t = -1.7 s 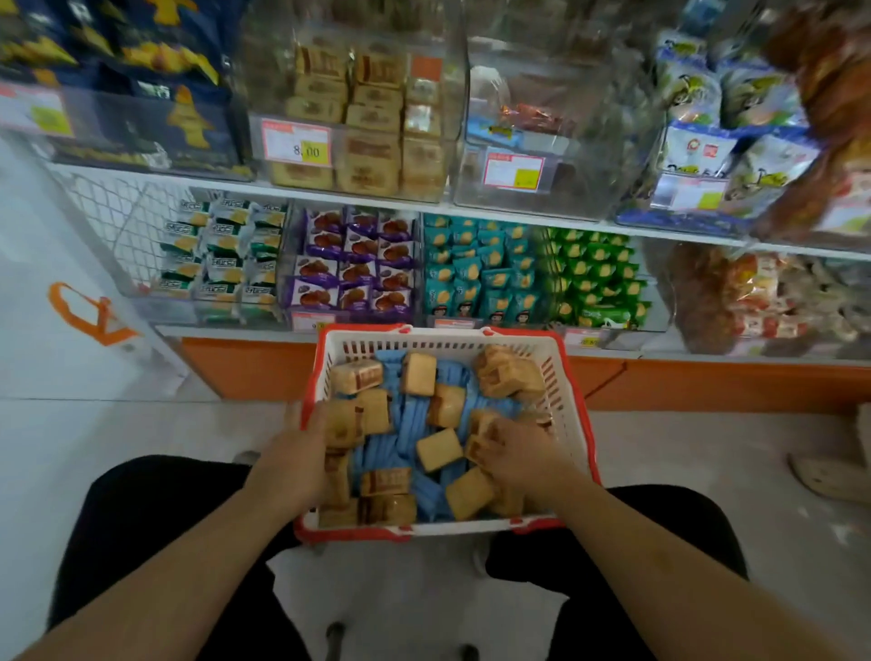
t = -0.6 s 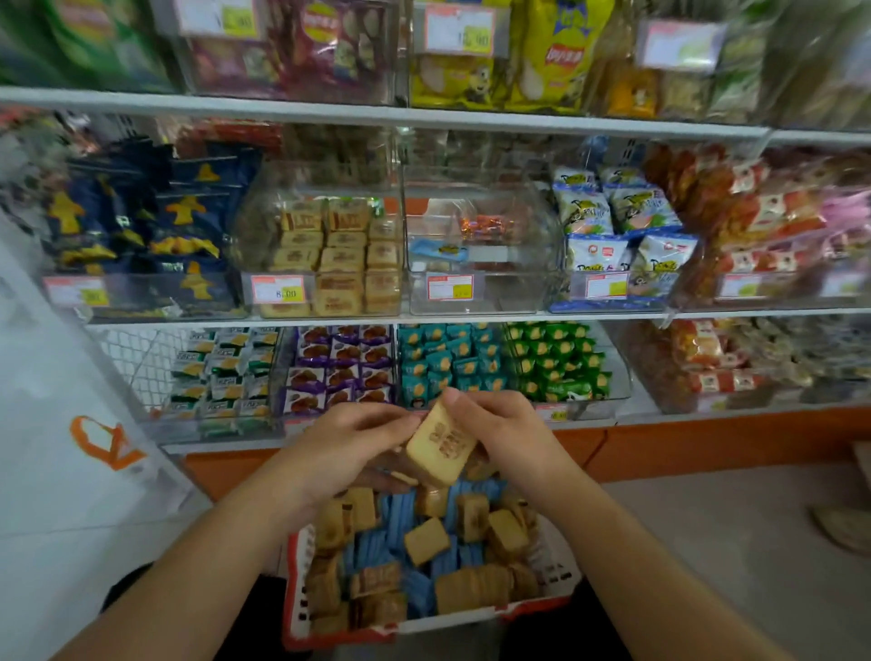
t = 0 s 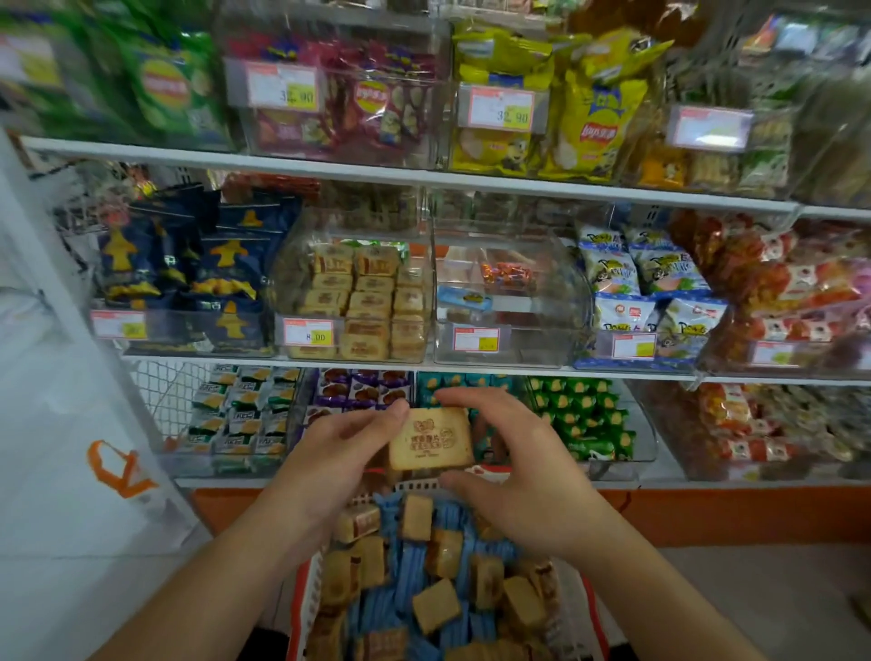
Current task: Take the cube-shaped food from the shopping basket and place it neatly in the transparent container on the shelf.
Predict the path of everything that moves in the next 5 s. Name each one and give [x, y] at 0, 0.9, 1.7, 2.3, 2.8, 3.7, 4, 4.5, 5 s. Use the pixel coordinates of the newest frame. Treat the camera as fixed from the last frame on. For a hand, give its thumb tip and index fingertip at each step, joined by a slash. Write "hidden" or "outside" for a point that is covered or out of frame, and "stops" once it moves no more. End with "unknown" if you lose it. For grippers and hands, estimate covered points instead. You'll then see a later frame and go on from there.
tan wrapped cube cake: [430, 440] [330, 269] stops
tan wrapped cube cake: [524, 602] [524, 602] [524, 602] [519, 598] [477, 562] [429, 449] [409, 419] [368, 266] [373, 271]
left hand: [406, 397]/[424, 424] [276, 354]/[299, 318] [296, 398]/[307, 345] [328, 589]/[320, 534] [320, 600]/[325, 548] [386, 442]/[401, 429] [383, 430]/[389, 414] [323, 306]/[326, 301] [326, 325]/[324, 319]
right hand: [442, 474]/[439, 395] [331, 280]/[344, 261] [395, 345]/[393, 342] [506, 604]/[524, 588] [487, 556]/[490, 582] [460, 453]/[431, 462] [444, 411]/[442, 411] [376, 284]/[385, 254] [390, 279]/[393, 262]

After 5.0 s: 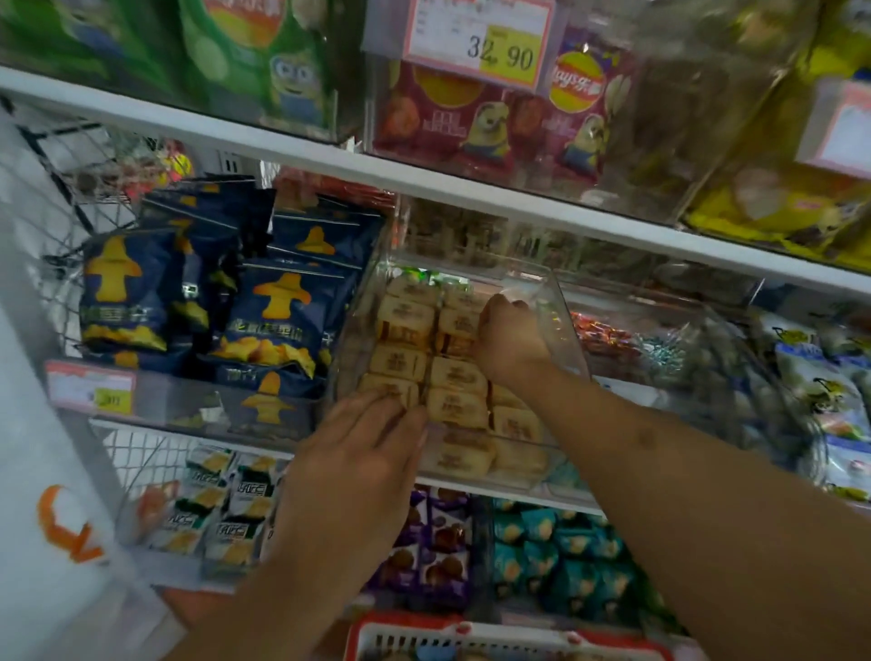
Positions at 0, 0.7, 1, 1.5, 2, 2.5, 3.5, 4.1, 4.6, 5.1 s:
tan wrapped cube cake: outside outside outside outside outside outside [491, 361] [403, 343] stops
left hand: [418, 436]/[411, 417] outside/[416, 620] outside outside outside outside [406, 466]/[404, 369] [394, 494]/[389, 386] outside/[375, 603] outside
right hand: [488, 344]/[492, 320] [565, 655]/[564, 635] outside outside outside outside [500, 397]/[516, 341] [412, 364]/[437, 337] [518, 656]/[507, 655] outside

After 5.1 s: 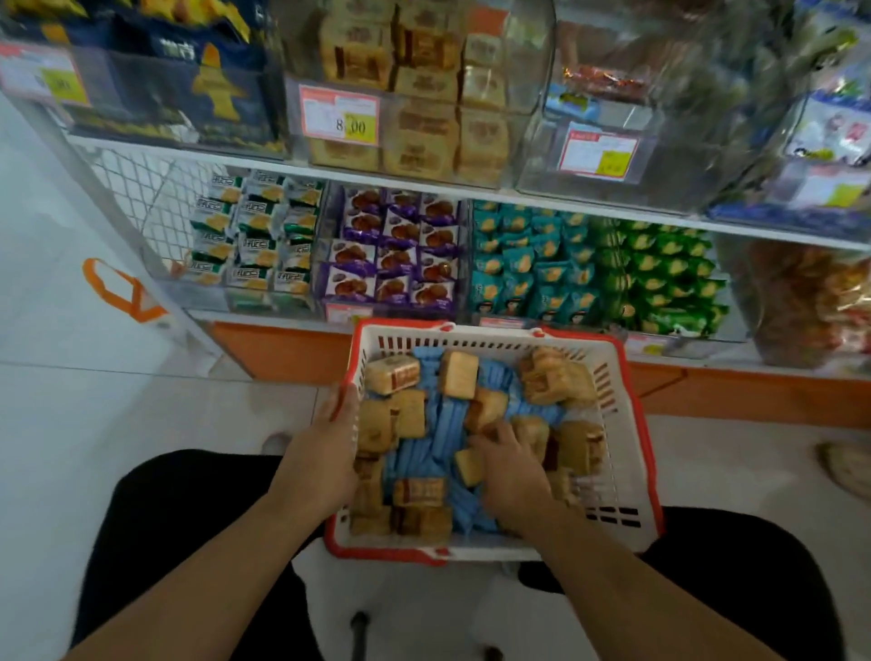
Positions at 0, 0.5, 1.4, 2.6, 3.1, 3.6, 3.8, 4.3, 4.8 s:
tan wrapped cube cake: [471, 465] [503, 420] [612, 409] [431, 5] [426, 48] [427, 65] stops
left hand: [347, 459]/[347, 374] [367, 447]/[368, 383] [634, 447]/[576, 377] [360, 107]/[358, 82] [364, 142]/[360, 89] [378, 371]/[367, 295] [353, 439]/[328, 391] [354, 436]/[331, 374] [369, 435]/[353, 400]
right hand: [484, 487]/[471, 440] [503, 455]/[510, 398] [677, 352]/[656, 339] [443, 47]/outside [436, 74]/[473, 28] [499, 310]/[489, 294] [481, 423]/[482, 410] [473, 406]/[501, 399] [477, 433]/[487, 389]

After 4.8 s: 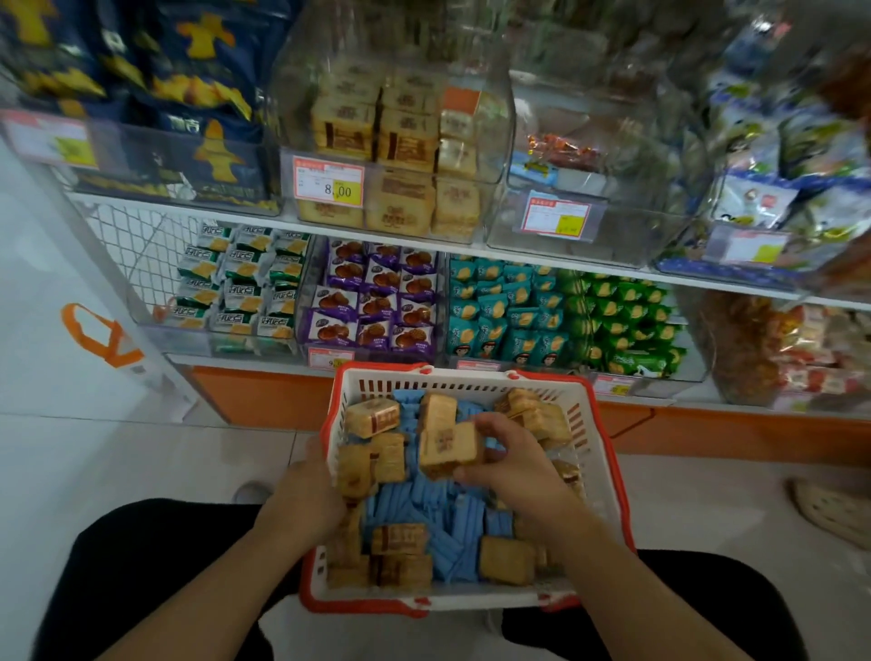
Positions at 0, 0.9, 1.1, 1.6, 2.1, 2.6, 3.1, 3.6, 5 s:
tan wrapped cube cake: [450, 448] [535, 356] [499, 313] [387, 95] [332, 135] stops
tan wrapped cube cake: [400, 538] [400, 538] [400, 538] [400, 538] [400, 538] [400, 538] [392, 539] [417, 520] [491, 244]
left hand: [347, 478]/[332, 443] [515, 411]/[494, 340] [502, 373]/[475, 320] [324, 186]/[337, 99] [328, 225]/[339, 120] [328, 296]/[336, 199] [330, 520]/[321, 433] [337, 525]/[324, 423] [452, 241]/[436, 170]
right hand: [453, 473]/[462, 430] [600, 398]/[570, 309] [497, 364]/[517, 262] [391, 131]/[408, 84] [345, 159]/[360, 127] [397, 198]/[398, 186] [395, 549]/[401, 514] [425, 530]/[428, 527] [510, 278]/[533, 182]

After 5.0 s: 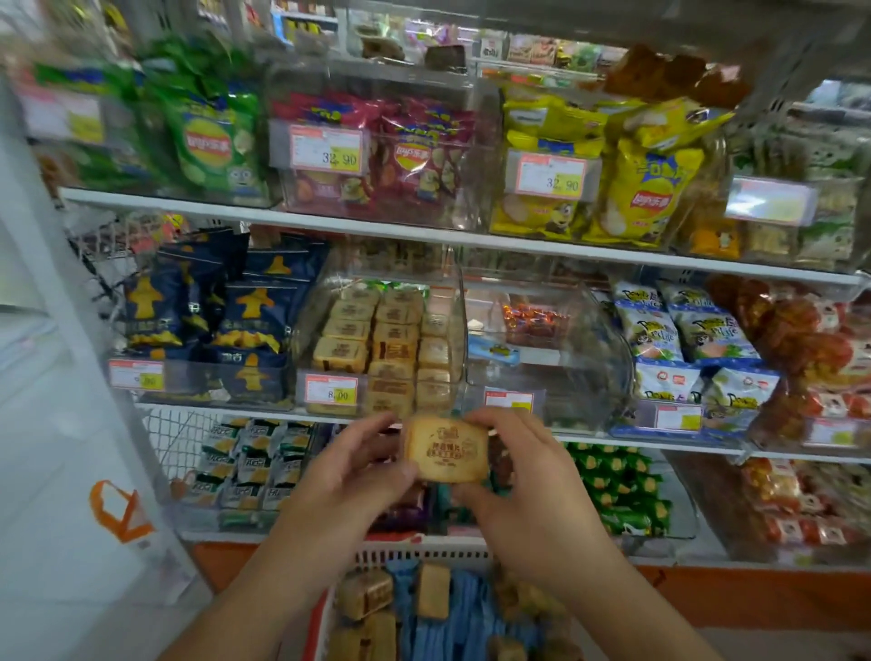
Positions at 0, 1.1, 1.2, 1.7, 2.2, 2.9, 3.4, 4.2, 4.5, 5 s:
tan wrapped cube cake: [446, 448] [393, 359] [390, 363] [390, 363] [390, 363] [390, 363] hidden hidden hidden hidden
tan wrapped cube cake: outside outside outside outside outside [478, 524] [414, 366] [331, 356] stops
left hand: [409, 461]/[399, 410] [338, 439]/[348, 358] [345, 467]/[352, 382] outside/[322, 624] outside/[337, 633] [457, 517]/[455, 505] [347, 385]/[351, 368] [310, 415]/[308, 357] [316, 426]/[310, 363] [323, 649]/[323, 585]
right hand: [454, 485]/[461, 419] [415, 373]/[416, 346] [415, 402]/[412, 378] outside outside [495, 568]/[498, 491] [411, 400]/[425, 349] [338, 366]/[337, 346] [348, 380]/[339, 345] [431, 619]/[419, 603]

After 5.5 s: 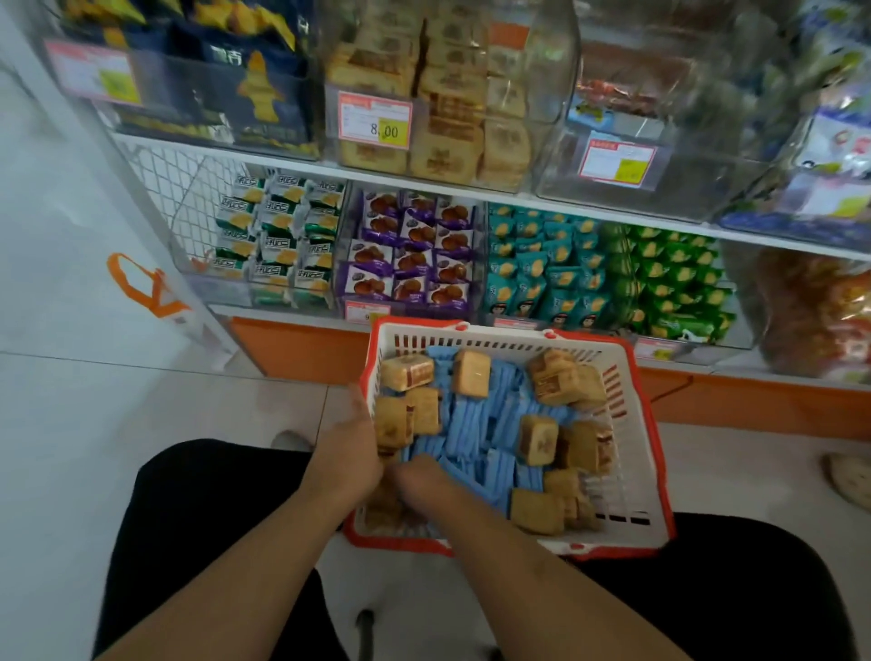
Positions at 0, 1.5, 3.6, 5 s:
tan wrapped cube cake: [386, 488] [578, 180] [455, 90] [455, 90]
tan wrapped cube cake: [587, 447] [587, 447] [579, 449] [609, 211]
left hand: [359, 450]/[348, 380] [534, 192]/[528, 114] [369, 442]/[357, 368] [620, 226]/[623, 207]
right hand: [383, 467]/[393, 478] [590, 199]/[605, 125] [572, 472]/[580, 451] [632, 269]/[742, 168]

